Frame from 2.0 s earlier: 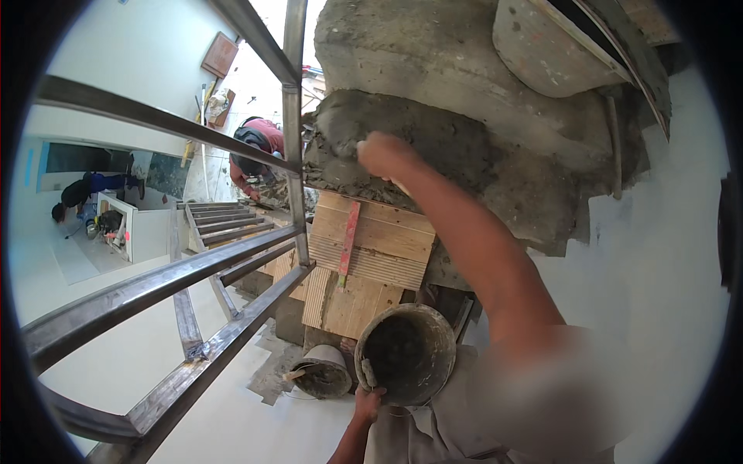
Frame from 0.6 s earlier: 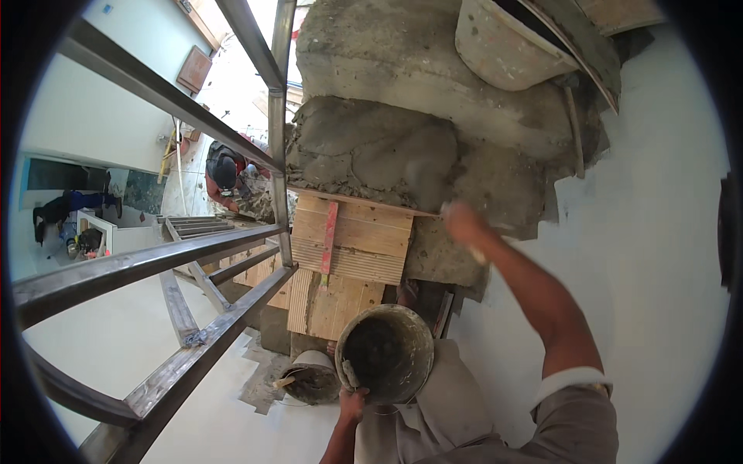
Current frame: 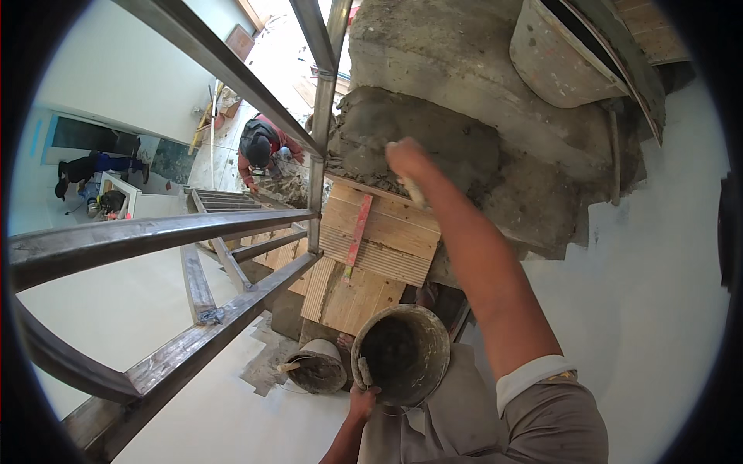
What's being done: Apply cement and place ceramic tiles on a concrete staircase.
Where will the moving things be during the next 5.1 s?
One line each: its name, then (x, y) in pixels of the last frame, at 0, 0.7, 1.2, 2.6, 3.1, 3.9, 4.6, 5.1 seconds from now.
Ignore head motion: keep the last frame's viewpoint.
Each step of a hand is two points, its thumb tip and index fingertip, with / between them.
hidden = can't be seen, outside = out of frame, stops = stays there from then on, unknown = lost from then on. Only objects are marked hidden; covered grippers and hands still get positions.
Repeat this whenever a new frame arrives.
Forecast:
wooden-handled trowel: (384, 137) (404, 185) (456, 150) (365, 187) (477, 205) (503, 182) (493, 184) (471, 214)
cement-stained mortar bucket: (401, 355) (379, 361) (384, 365) (372, 372) (361, 366) (382, 362) (402, 353) (378, 361)
left hand: (378, 391)/(373, 378) (358, 396)/(352, 381) (363, 395)/(358, 388) (356, 406)/(351, 393) (345, 401)/(339, 387) (362, 397)/(356, 383) (379, 389)/(374, 374) (358, 394)/(352, 379)
right hand: (390, 159)/(392, 164) (409, 200)/(419, 203) (451, 168)/(453, 166) (371, 210)/(376, 204) (475, 219)/(478, 224) (515, 189)/(511, 199) (499, 207)/(501, 214) (465, 239)/(469, 234)

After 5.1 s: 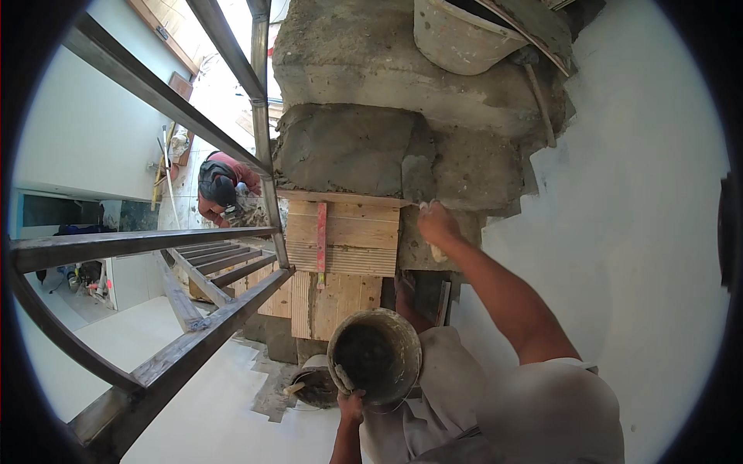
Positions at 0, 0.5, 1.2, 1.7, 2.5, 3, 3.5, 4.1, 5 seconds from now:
wooden-handled trowel: (421, 195) (441, 221) (430, 159) (433, 167) (435, 213) (432, 225) (438, 168) (423, 181) (407, 174)
cement-stained mortar bucket: (374, 356) (376, 352) (402, 328) (409, 322) (406, 331) (386, 345) (400, 335) (400, 329) (394, 334)
left hand: (364, 391)/(355, 379) (364, 388)/(355, 375) (388, 367)/(379, 355) (398, 359)/(388, 349) (389, 366)/(380, 356) (370, 380)/(363, 372) (384, 372)/(377, 363) (384, 366)/(377, 358) (381, 375)/(373, 365)
right hand: (422, 219)/(425, 214) (449, 240)/(442, 243) (446, 164)/(436, 183) (447, 172)/(442, 191) (441, 214)/(433, 229) (440, 231)/(433, 246) (448, 176)/(448, 192) (438, 190)/(447, 188) (412, 178)/(409, 196)

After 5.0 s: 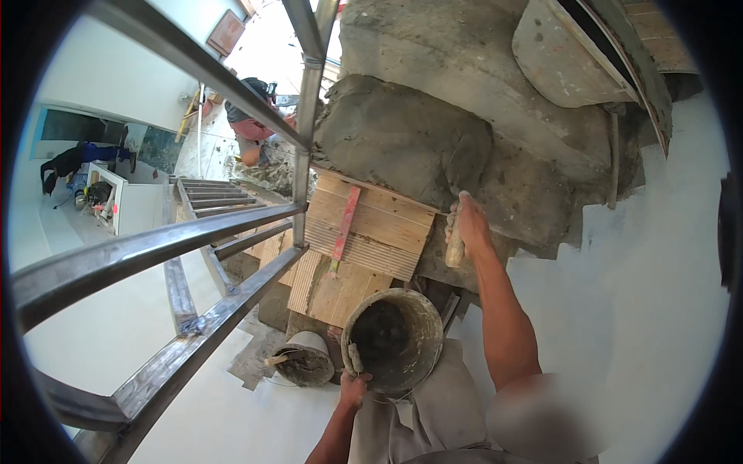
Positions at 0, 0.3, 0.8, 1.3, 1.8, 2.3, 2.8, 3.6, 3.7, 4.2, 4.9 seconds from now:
wooden-handled trowel: (460, 188) (413, 162) (348, 172) (382, 193) (365, 129) (443, 136) (377, 100) (395, 145) (390, 147) (497, 204) (468, 199)
cement-stained mortar bucket: (392, 340) (376, 349) (380, 349) (384, 347) (371, 347) (392, 342) (375, 344) (367, 349) (370, 349) (370, 350) (348, 355)
left hand: (368, 377)/(363, 364) (355, 383)/(349, 370) (359, 383)/(352, 374) (366, 382)/(360, 373) (355, 382)/(349, 373) (372, 379)/(366, 369) (359, 381)/(353, 371) (353, 383)/(346, 372) (350, 382)/(344, 375) (348, 383)/(342, 374) (331, 386)/(324, 372)
right hand: (464, 194)/(455, 212) (414, 171)/(410, 189) (354, 181)/(361, 183) (397, 210)/(409, 211) (379, 136)/(388, 138) (448, 148)/(459, 154) (392, 110)/(403, 109) (411, 156)/(416, 162) (396, 163)/(403, 168) (502, 216)/(503, 216) (472, 214)/(478, 211)

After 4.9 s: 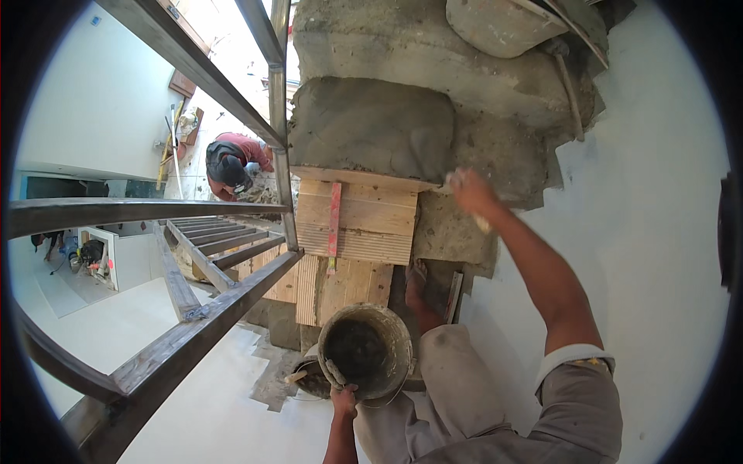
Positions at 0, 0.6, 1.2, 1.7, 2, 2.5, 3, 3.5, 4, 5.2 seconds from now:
wooden-handled trowel: (441, 166) (357, 169) (458, 192) (317, 181) (328, 167) (469, 197) (324, 150) (405, 123) (325, 104) (465, 139)
cement-stained mortar bucket: (365, 351) (370, 351) (359, 358) (362, 354) (362, 358) (355, 355) (368, 345) (404, 309) (381, 330) (380, 333)
left hand: (355, 387)/(345, 375) (359, 389)/(350, 376) (351, 394)/(341, 382) (354, 391)/(344, 380) (353, 392)/(343, 382) (343, 390)/(334, 377) (361, 382)/(350, 370) (394, 353)/(386, 344) (376, 368)/(366, 360) (370, 372)/(359, 361)
right hand: (449, 178)/(454, 175) (359, 187)/(365, 192) (454, 206)/(460, 205) (312, 212)/(316, 207) (344, 191)/(348, 181) (463, 216)/(472, 216) (338, 159)/(346, 155) (410, 143)/(420, 144) (340, 113)/(341, 114) (472, 156)/(475, 157)

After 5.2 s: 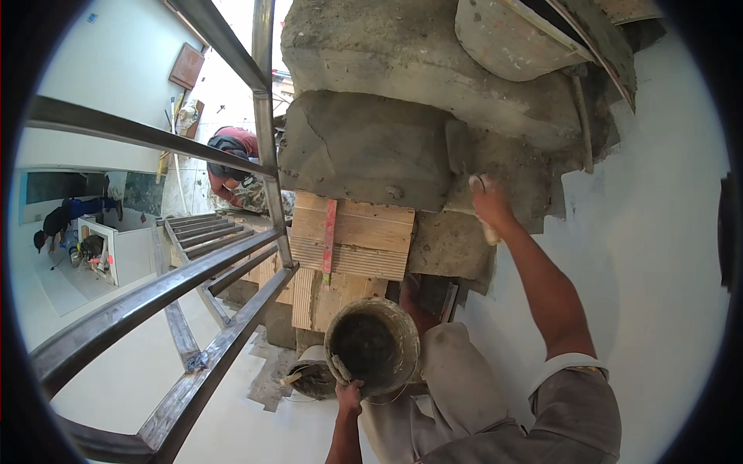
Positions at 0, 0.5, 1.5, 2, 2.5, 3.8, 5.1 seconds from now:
wooden-handled trowel: (466, 164) (405, 162) (370, 138) (329, 122) (454, 142) (339, 172) (348, 157)
cement-stained mortar bucket: (371, 347) (377, 343) (374, 353) (375, 352) (376, 346) (356, 363) (355, 364)
left hand: (360, 384)/(350, 371) (368, 378)/(359, 364) (366, 387)/(355, 377) (366, 389)/(356, 380) (364, 381)/(356, 373) (340, 397)/(332, 385) (342, 397)/(333, 383)
right hand: (471, 184)/(475, 182) (426, 175)/(430, 172) (371, 165)/(373, 161) (341, 135)/(342, 133) (468, 152)/(477, 151) (335, 194)/(340, 196) (359, 175)/(361, 178)

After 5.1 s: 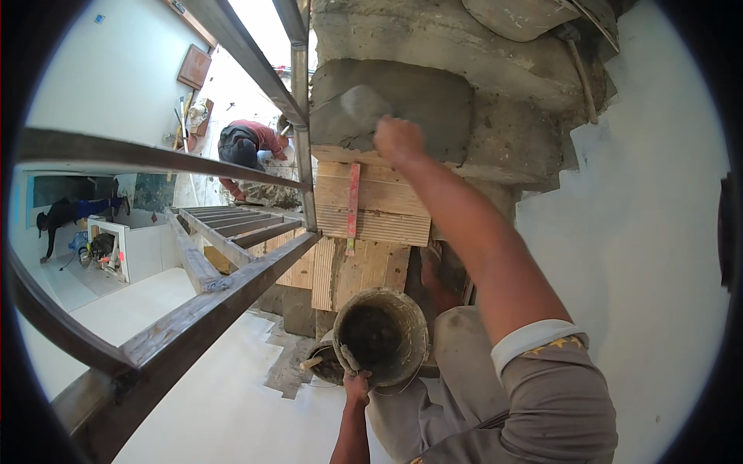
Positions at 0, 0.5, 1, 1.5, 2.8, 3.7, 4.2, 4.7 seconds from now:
wooden-handled trowel: (373, 116) (456, 130) (367, 124) (480, 154) (460, 113) (453, 109) (471, 153) (426, 137)
cement-stained mortar bucket: (381, 339) (392, 326) (407, 313) (406, 313) (413, 302) (412, 312) (424, 294) (405, 311)
left hand: (369, 375)/(358, 361) (377, 364)/(369, 352) (398, 353)/(387, 343) (393, 350)/(383, 336) (400, 340)/(390, 328) (400, 350)/(390, 338) (410, 333)/(401, 324) (395, 348)/(385, 338)
right hand: (384, 132)/(386, 137) (450, 141)/(456, 144) (381, 143)/(385, 146) (485, 178)/(490, 173) (472, 125)/(480, 125) (469, 119)/(477, 117) (488, 161)/(489, 157) (440, 150)/(444, 156)

